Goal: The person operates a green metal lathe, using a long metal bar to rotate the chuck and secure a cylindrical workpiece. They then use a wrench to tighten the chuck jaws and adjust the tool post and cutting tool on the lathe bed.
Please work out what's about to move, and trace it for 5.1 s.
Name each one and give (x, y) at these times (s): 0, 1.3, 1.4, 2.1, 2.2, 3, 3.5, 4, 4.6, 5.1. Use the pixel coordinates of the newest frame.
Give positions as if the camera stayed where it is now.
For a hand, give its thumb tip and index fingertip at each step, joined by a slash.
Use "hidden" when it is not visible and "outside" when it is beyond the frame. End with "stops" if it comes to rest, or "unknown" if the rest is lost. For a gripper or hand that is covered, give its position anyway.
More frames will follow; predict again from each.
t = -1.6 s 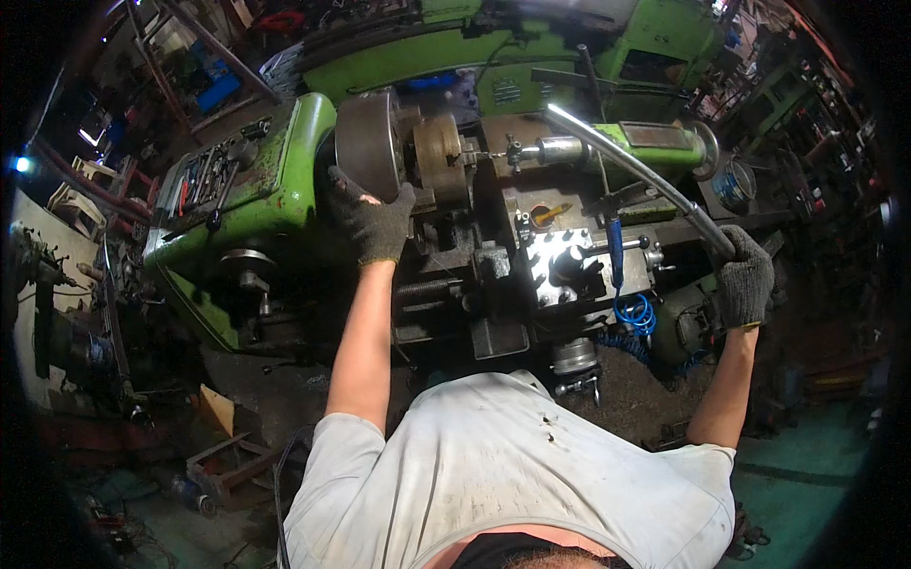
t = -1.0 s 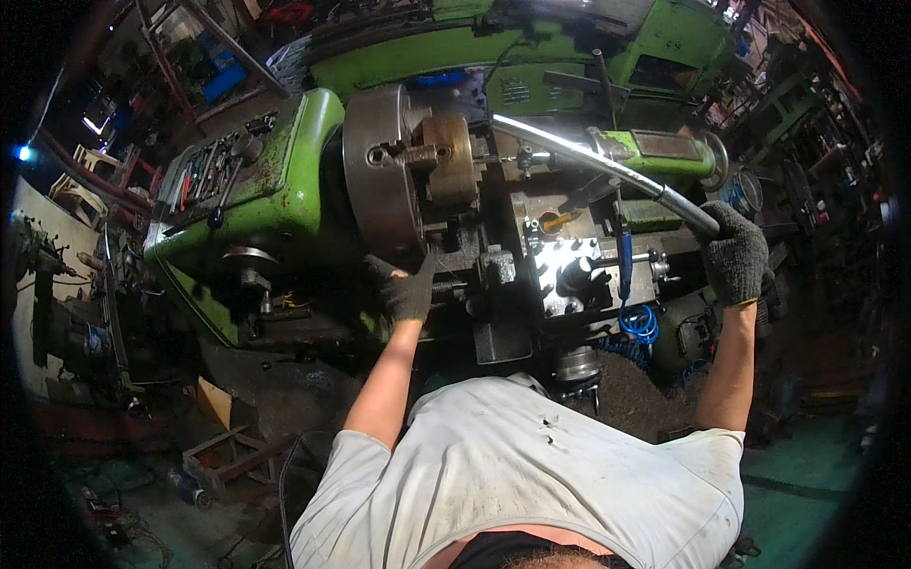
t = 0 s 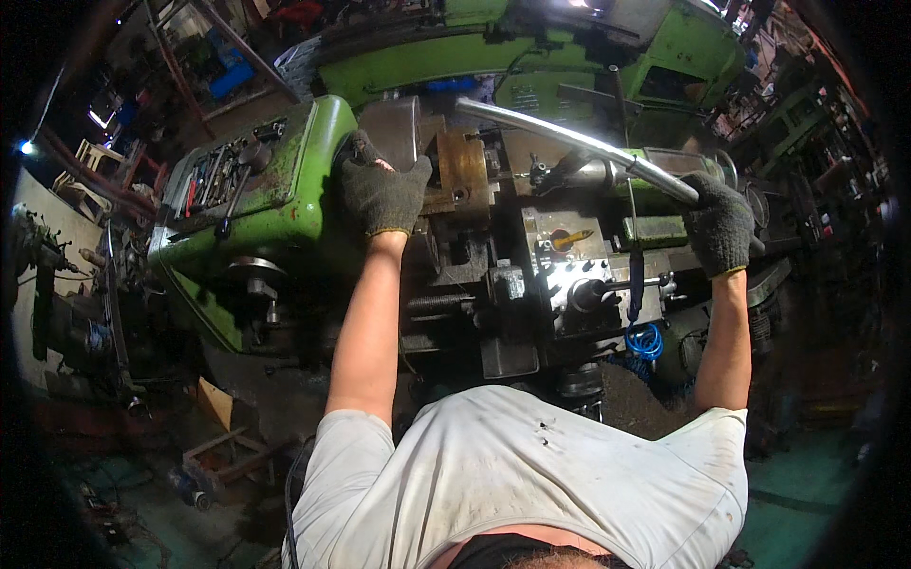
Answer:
long steel T-handle chuck wrench with extension pipe: (601, 148) (621, 162) (621, 161) (573, 118) (555, 103) (511, 93) (499, 115) (512, 144) (503, 72) (469, 79)
large round steel lathe chuck: (396, 174) (388, 184) (390, 182) (392, 172) (393, 171) (406, 167) (409, 179) (406, 211) stops
left hand: (420, 160)/(356, 128) (441, 258)/(364, 251) (439, 264)/(364, 259) (420, 181)/(365, 144) (423, 179)/(369, 143) (431, 177)/(375, 147) (447, 138)/(403, 89) (468, 113)/(462, 92) (477, 89)/(446, 80) (463, 94)/(435, 100)
right hand: (685, 198)/(686, 182) (699, 213)/(704, 204) (700, 212)/(705, 202) (643, 155)/(650, 144) (618, 136)/(626, 123) (538, 122)/(558, 111) (526, 155)/(540, 139) (548, 221)/(552, 208) (593, 85)/(595, 74) (532, 59)/(530, 51)

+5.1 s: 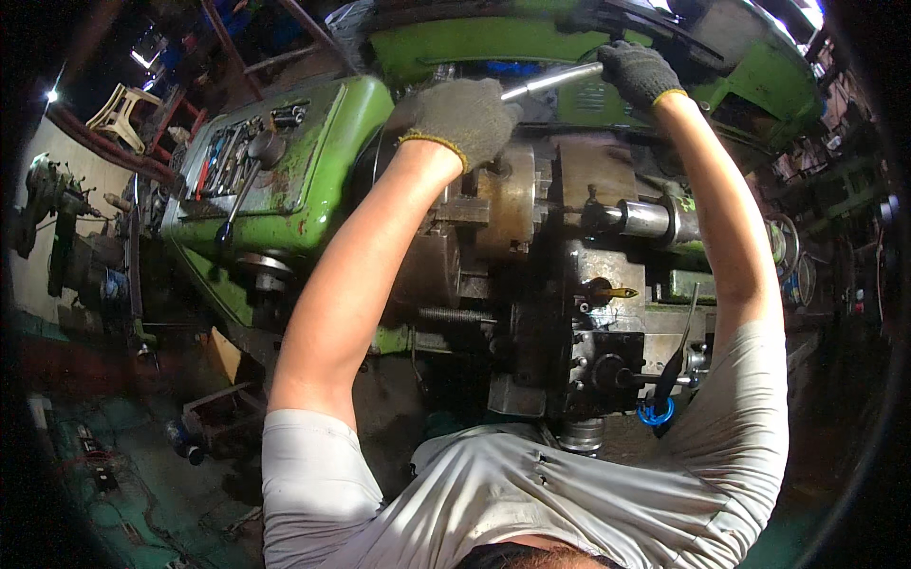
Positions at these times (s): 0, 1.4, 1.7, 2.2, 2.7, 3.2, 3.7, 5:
long steel T-handle chuck wrench with extension pipe: (532, 85) (551, 82) (560, 94) (557, 98) (562, 101) (551, 102) (771, 141) (781, 377)
large round steel lathe chuck: (424, 235) (424, 235) (424, 235) (424, 235) (424, 235) (436, 206) (433, 204) (414, 193)
left hand: (522, 112)/(486, 110) (467, 109)/(451, 99) (474, 98)/(465, 93) (459, 112)/(445, 108) (471, 123)/(461, 105) (412, 85)/(408, 91) (463, 114)/(401, 84) (443, 247)/(379, 213)
right hand: (611, 72)/(610, 61) (644, 90)/(648, 66) (664, 109)/(680, 97) (661, 119)/(683, 110) (666, 130)/(677, 108) (631, 127)/(649, 115) (783, 213)/(786, 215) (753, 454)/(754, 454)

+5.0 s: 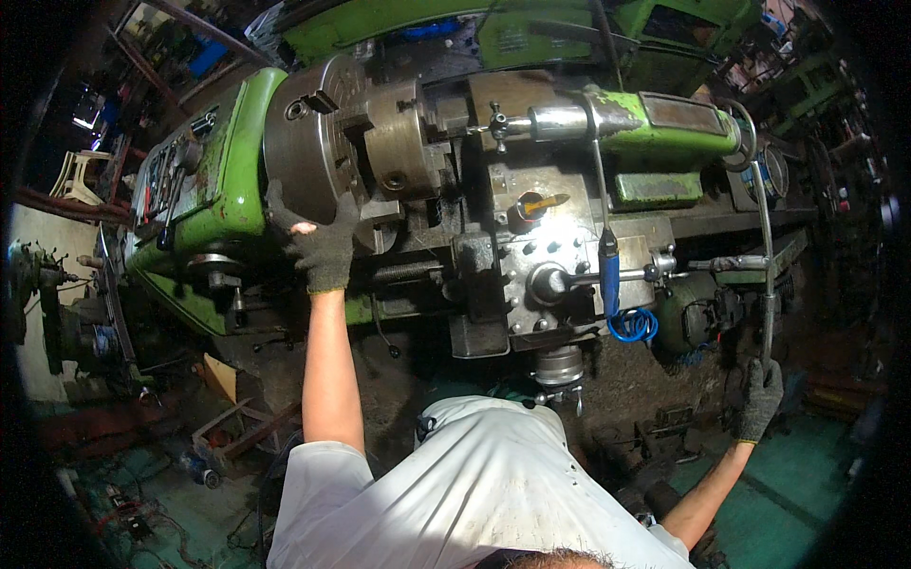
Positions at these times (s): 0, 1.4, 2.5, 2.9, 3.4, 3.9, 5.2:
long steel T-handle chuck wrench with extension pipe: (769, 270) outside (443, 39) (441, 25) outside (454, 5) (460, 43)
large round steel lathe chuck: (313, 154) (307, 140) (307, 171) stops
left hand: (350, 196)/(283, 179) (342, 156)/(259, 143) (362, 59)/(353, 51) (350, 56)/(342, 49) (311, 22)/(299, 21) (324, 34)/(313, 28) (356, 58)/(352, 52)
right hand: (756, 362)/(758, 362) (628, 47)/(638, 29) (585, 70)/(605, 60) (593, 30)/(599, 19) (626, 8)/(635, 1) (634, 27)/(650, 23) (569, 68)/(604, 61)

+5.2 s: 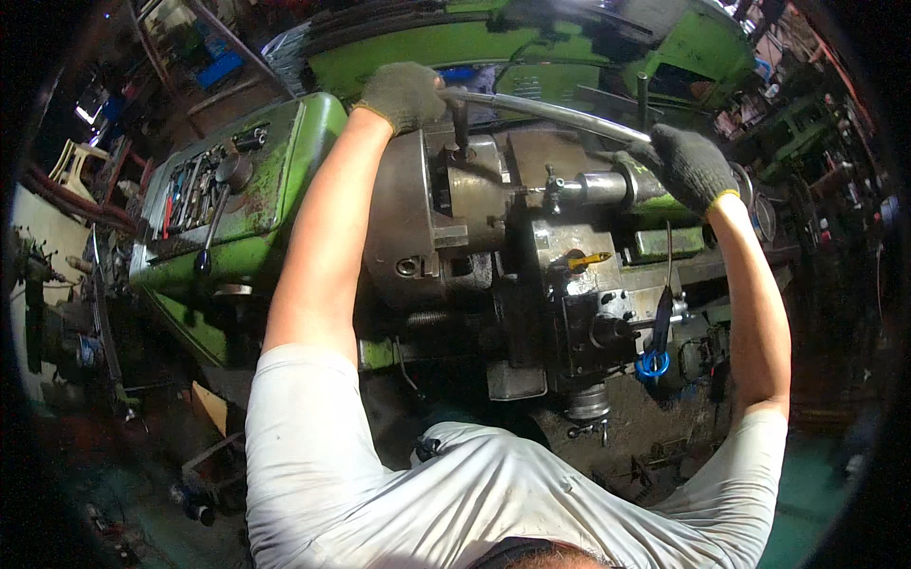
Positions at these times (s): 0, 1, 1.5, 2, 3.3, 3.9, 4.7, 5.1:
long steel T-handle chuck wrench with extension pipe: (548, 111) (550, 112) (546, 107) (616, 84) (572, 95) (551, 99) (580, 90) (565, 85)
large round steel lathe chuck: (401, 216) (401, 216) (401, 216) (412, 204) (401, 201) (396, 202) (411, 203) (402, 190)
left hand: (439, 102)/(430, 95) (457, 94)/(454, 89) (438, 102)/(370, 58) (418, 127)/(348, 111) (449, 279)/(369, 284) (428, 303)/(383, 299) (434, 131)/(367, 104) (432, 173)/(363, 136)
right hand: (640, 151)/(661, 144) (647, 160)/(673, 163) (635, 151)/(651, 144) (698, 158)/(710, 159) (659, 147)/(681, 145) (647, 142)/(666, 139) (664, 148)/(681, 140) (655, 140)/(672, 135)

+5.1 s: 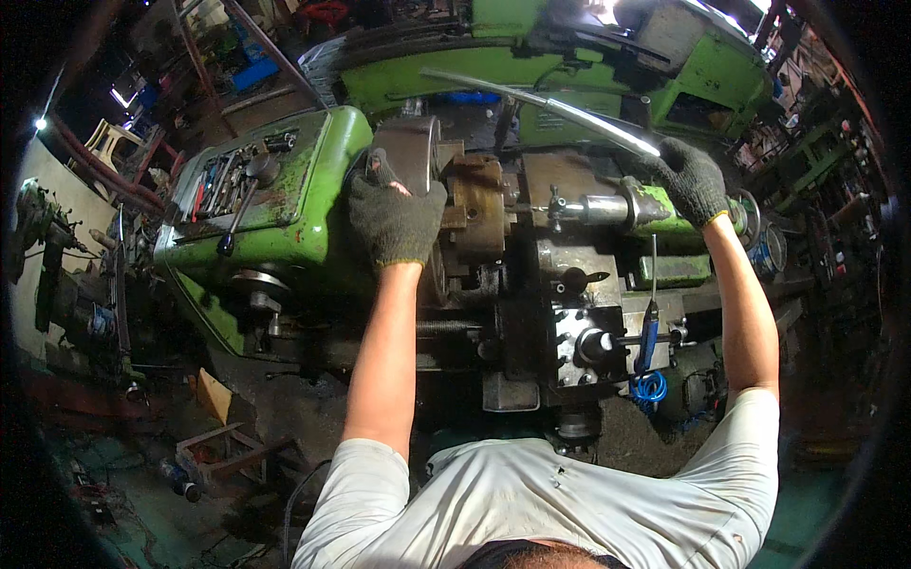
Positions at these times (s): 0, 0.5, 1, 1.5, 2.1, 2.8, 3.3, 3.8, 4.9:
long steel T-handle chuck wrench with extension pipe: (562, 108) (551, 106) (547, 110) (522, 115) (512, 103) (535, 104) (526, 106) (528, 108) (616, 78)
large round steel lathe chuck: (407, 199) (403, 202) (405, 208) (409, 214) (414, 230) (414, 230) (414, 230) (414, 230) (428, 208)
left hand: (435, 186)/(375, 148) (436, 243)/(363, 214) (445, 290)/(371, 285) (447, 307)/(379, 303) (465, 138)/(453, 116) (452, 123)/(440, 112) (448, 126)/(432, 113) (452, 127)/(443, 116) (451, 131)/(404, 108)
right hand: (646, 159)/(666, 156) (640, 152)/(654, 147) (632, 153)/(649, 146) (609, 140)/(630, 134) (588, 103)/(583, 90) (621, 115)/(631, 107) (608, 117)/(629, 113) (614, 120)/(632, 117) (685, 127)/(690, 119)

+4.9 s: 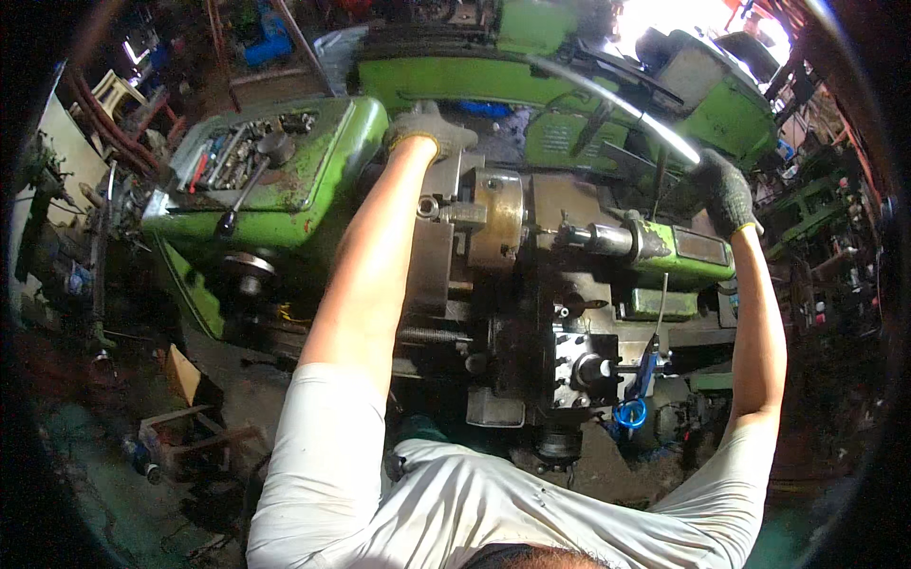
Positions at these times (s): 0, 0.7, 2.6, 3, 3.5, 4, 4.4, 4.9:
long steel T-handle chuck wrench with extension pipe: (638, 114) (619, 141) (539, 135) (563, 150) (577, 150) (579, 160) (569, 159) (599, 124)
large round steel lathe chuck: (434, 216) (417, 202) (427, 225) (427, 225) (427, 225) (427, 225) (427, 225) (416, 227)
left hand: (470, 141)/(422, 110) (444, 214)/(396, 170) (482, 144)/(485, 113) (467, 131)/(463, 120) (493, 130)/(491, 121) (494, 134)/(492, 125) (486, 132)/(488, 118) (455, 132)/(411, 98)
right hand: (696, 170)/(701, 163) (668, 185)/(680, 179) (592, 166)/(603, 159) (644, 198)/(665, 202) (661, 204)/(680, 209) (657, 209)/(686, 224) (644, 230)/(671, 230) (658, 190)/(675, 181)

